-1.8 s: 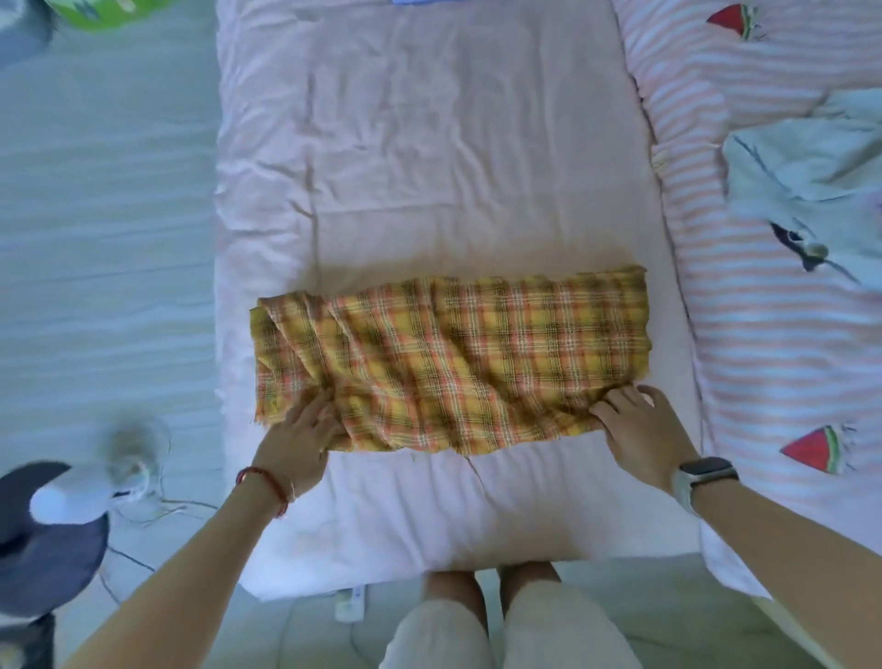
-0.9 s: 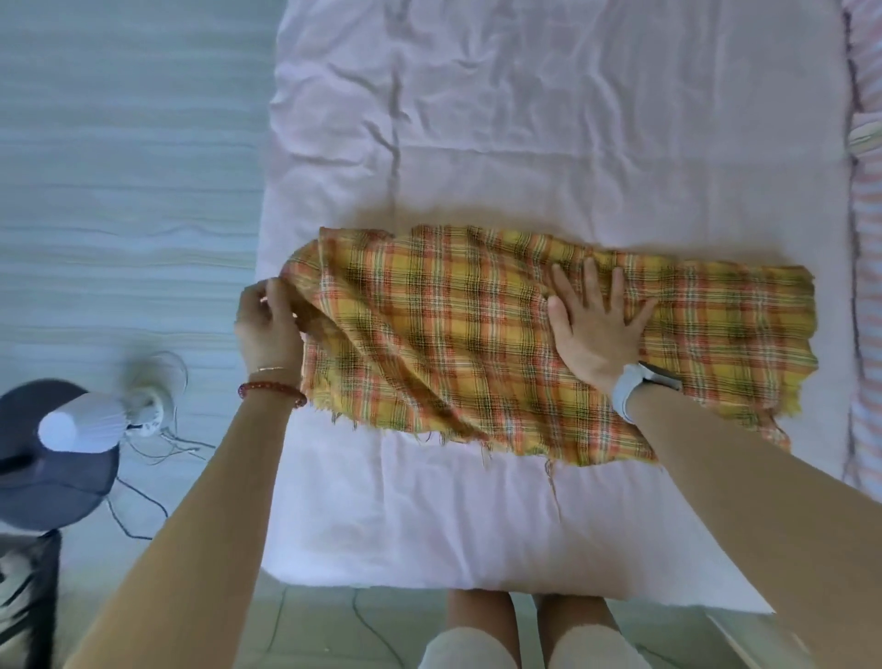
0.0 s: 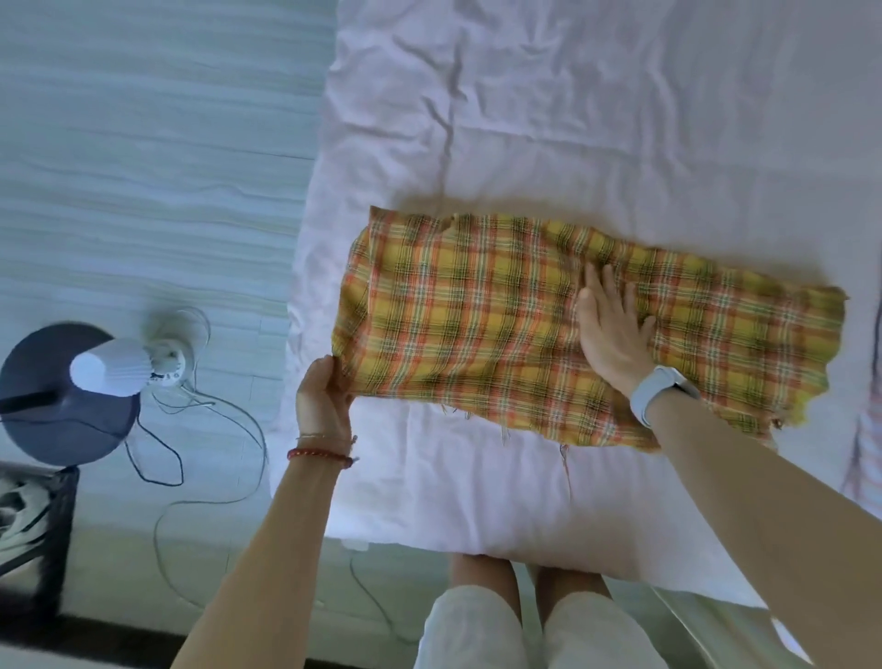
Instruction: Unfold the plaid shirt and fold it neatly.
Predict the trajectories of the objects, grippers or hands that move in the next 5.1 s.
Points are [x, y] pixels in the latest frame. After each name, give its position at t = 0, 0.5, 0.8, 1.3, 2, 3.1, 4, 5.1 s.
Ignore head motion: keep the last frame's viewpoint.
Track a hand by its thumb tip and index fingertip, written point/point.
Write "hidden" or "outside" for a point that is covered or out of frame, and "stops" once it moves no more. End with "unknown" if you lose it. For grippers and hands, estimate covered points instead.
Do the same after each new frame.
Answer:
yellow plaid shirt: [576, 331] [577, 330] [581, 332] [572, 336] [596, 337] [662, 344] [630, 334] [452, 315]
left hand: [333, 359]/[338, 372] [319, 246]/[332, 268] [351, 205]/[359, 240] [522, 278]/[502, 238] [687, 390]/[656, 342] [808, 337]/[806, 303] [509, 295]/[538, 301] [454, 219]/[433, 172]
right hand: [582, 288]/[587, 261] [576, 285]/[583, 254] [577, 282]/[583, 253] [760, 294]/[776, 280] [849, 371]/[837, 378] [833, 391]/[820, 386] [692, 289]/[696, 229] [492, 359]/[501, 312]

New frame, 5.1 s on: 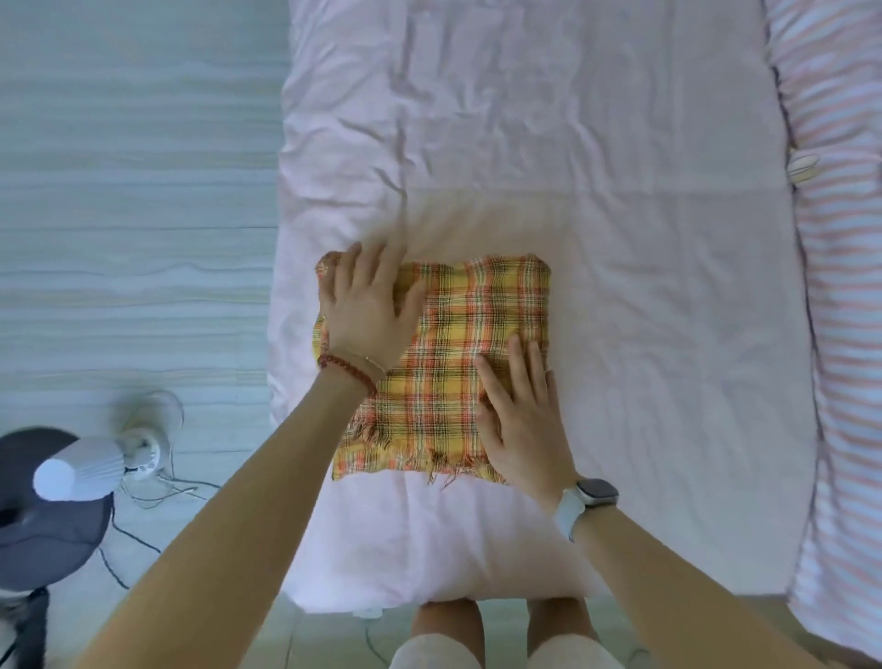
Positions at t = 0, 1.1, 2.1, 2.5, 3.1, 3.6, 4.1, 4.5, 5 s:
yellow plaid shirt: [434, 366] [440, 370] outside outside outside outside outside outside outside
left hand: [423, 278]/[395, 237] [363, 344]/[338, 340] outside outside outside outside outside outside outside
right hand: [480, 401]/[480, 354] [514, 350]/[526, 340] outside outside outside outside outside outside outside

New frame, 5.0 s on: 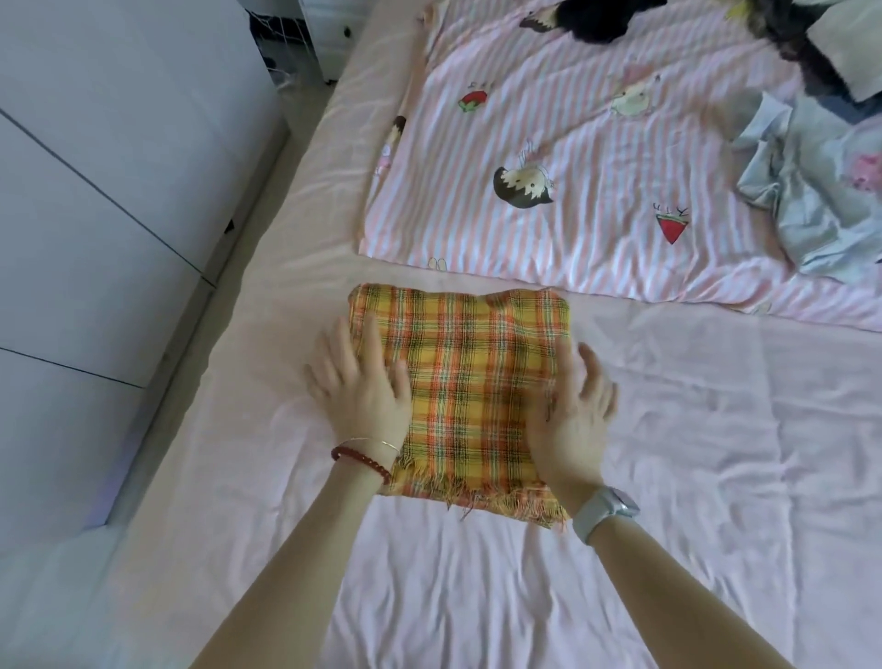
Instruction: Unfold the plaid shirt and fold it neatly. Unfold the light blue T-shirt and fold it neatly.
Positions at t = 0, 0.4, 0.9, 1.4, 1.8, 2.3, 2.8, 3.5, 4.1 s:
left hand: [395, 358]/[371, 320] [453, 376]/[443, 333] [479, 517]/[465, 469] outside outside outside outside outside outside
right hand: [541, 383]/[558, 337] [482, 378]/[486, 336] [667, 571]/[643, 513] outside outside outside outside outside outside

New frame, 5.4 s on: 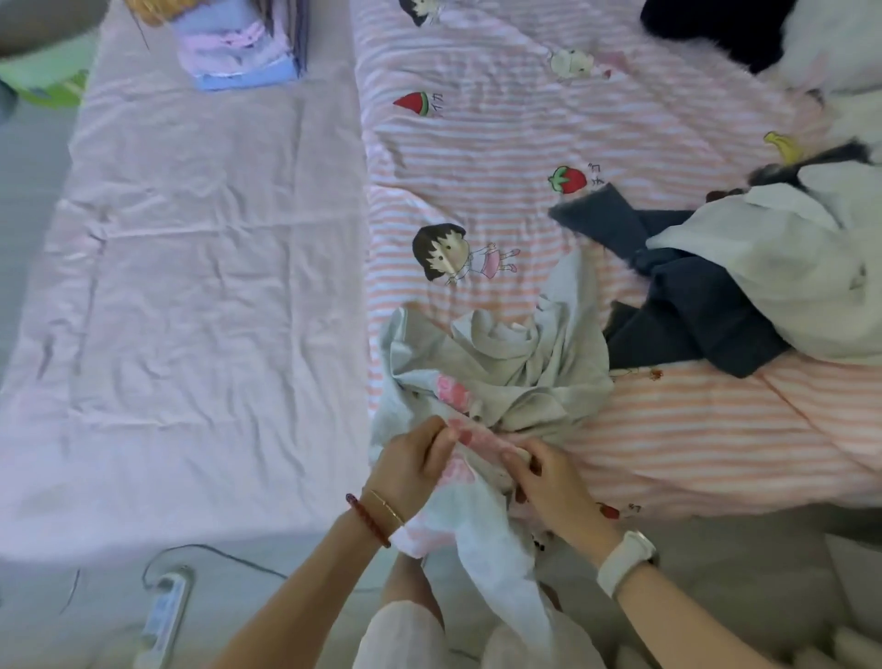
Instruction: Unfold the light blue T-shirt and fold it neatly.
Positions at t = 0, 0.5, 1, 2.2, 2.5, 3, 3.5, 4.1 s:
light blue T-shirt with pink paw prints: [475, 414] [447, 364] [396, 369] [402, 368] [471, 355] [455, 370] [372, 385] [265, 369]
left hand: [463, 426]/[445, 451] [349, 397]/[341, 398] [275, 283]/[300, 259] [270, 151]/[264, 167] [327, 61]/[314, 31] [373, 391]/[365, 396] [179, 284]/[203, 294] outside
right hand: [499, 451]/[504, 470] [384, 287]/[373, 282] [298, 241]/[275, 241] [427, 253]/[431, 264] [550, 130]/[546, 139] [449, 376]/[455, 347] [285, 277]/[228, 246] [225, 264]/[229, 252]

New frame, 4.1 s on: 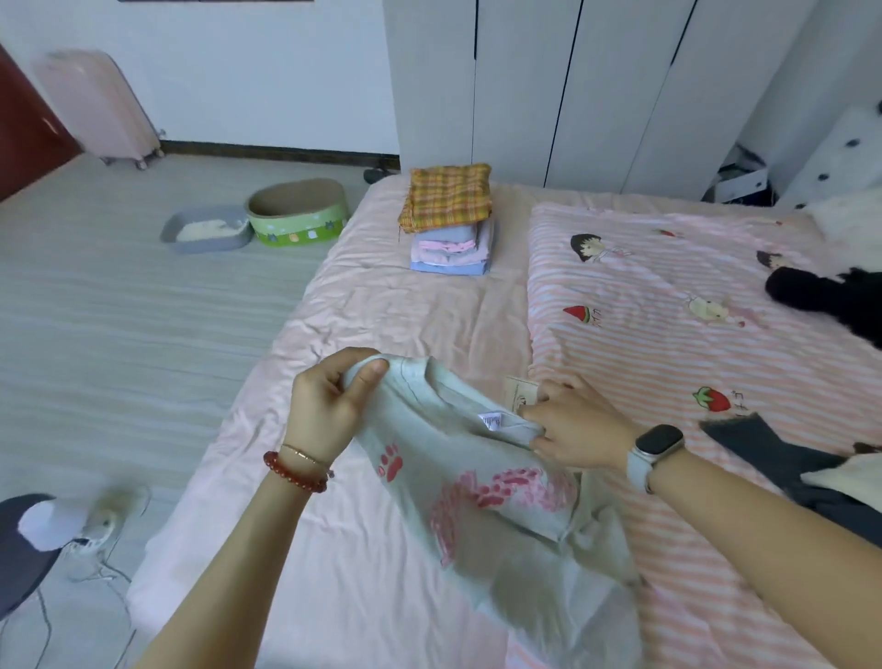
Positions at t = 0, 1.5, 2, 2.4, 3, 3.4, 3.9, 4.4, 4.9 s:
light blue T-shirt with pink paw prints: [510, 510] [353, 405] [393, 450] [397, 455] [393, 461] [382, 458] [381, 464] [381, 464] [393, 439]
left hand: [382, 363]/[389, 364] [256, 210]/[247, 200] [314, 475]/[293, 473] [312, 524]/[306, 534] [267, 559]/[264, 569] [228, 555]/[217, 562] [331, 586]/[334, 537] [363, 479]/[365, 478] [449, 391]/[454, 372]
right hand: [527, 428]/[520, 418] [418, 216]/[423, 206] [444, 477]/[456, 457] [498, 535]/[525, 506] [527, 551]/[549, 549] [506, 557]/[513, 560] [442, 628]/[440, 578] [461, 461]/[484, 450] [555, 363]/[556, 364]

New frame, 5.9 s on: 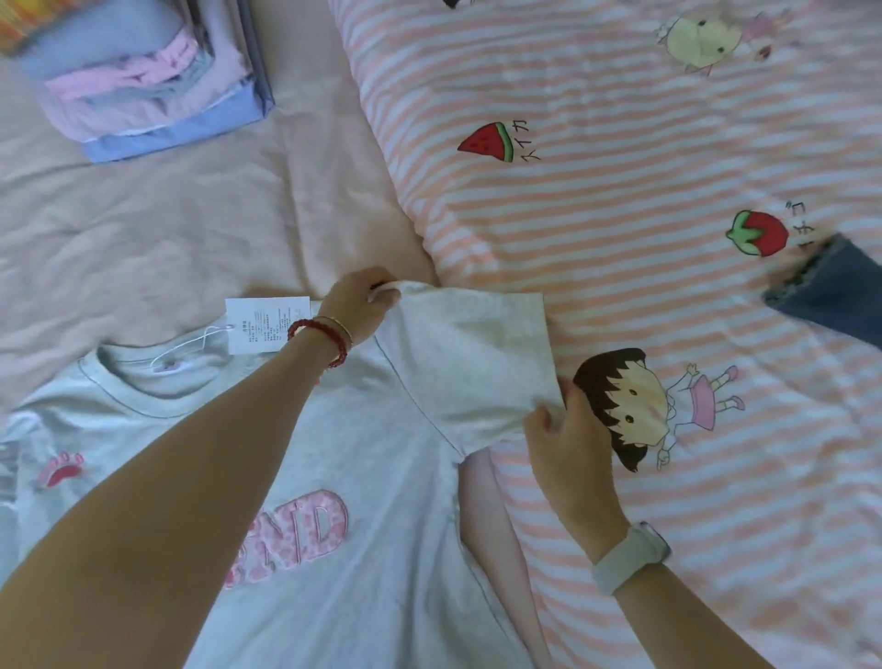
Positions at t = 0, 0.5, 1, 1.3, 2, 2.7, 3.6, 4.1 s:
light blue T-shirt with pink paw prints: [262, 552] [275, 556] [271, 595] [271, 608] [287, 610] [269, 628] [264, 616] [264, 616]
left hand: [394, 288]/[397, 295] [437, 315]/[438, 307] [306, 400]/[311, 406] [298, 384]/[302, 410] [260, 460]/[267, 495] [254, 490]/[272, 491] [387, 628]/[373, 558] outside/[395, 634]
right hand: [537, 402]/[537, 373] [519, 395]/[511, 392] [433, 499]/[422, 459] [457, 515]/[422, 466] [433, 515]/[418, 478] [382, 504]/[390, 542] [480, 655]/[510, 630] outside

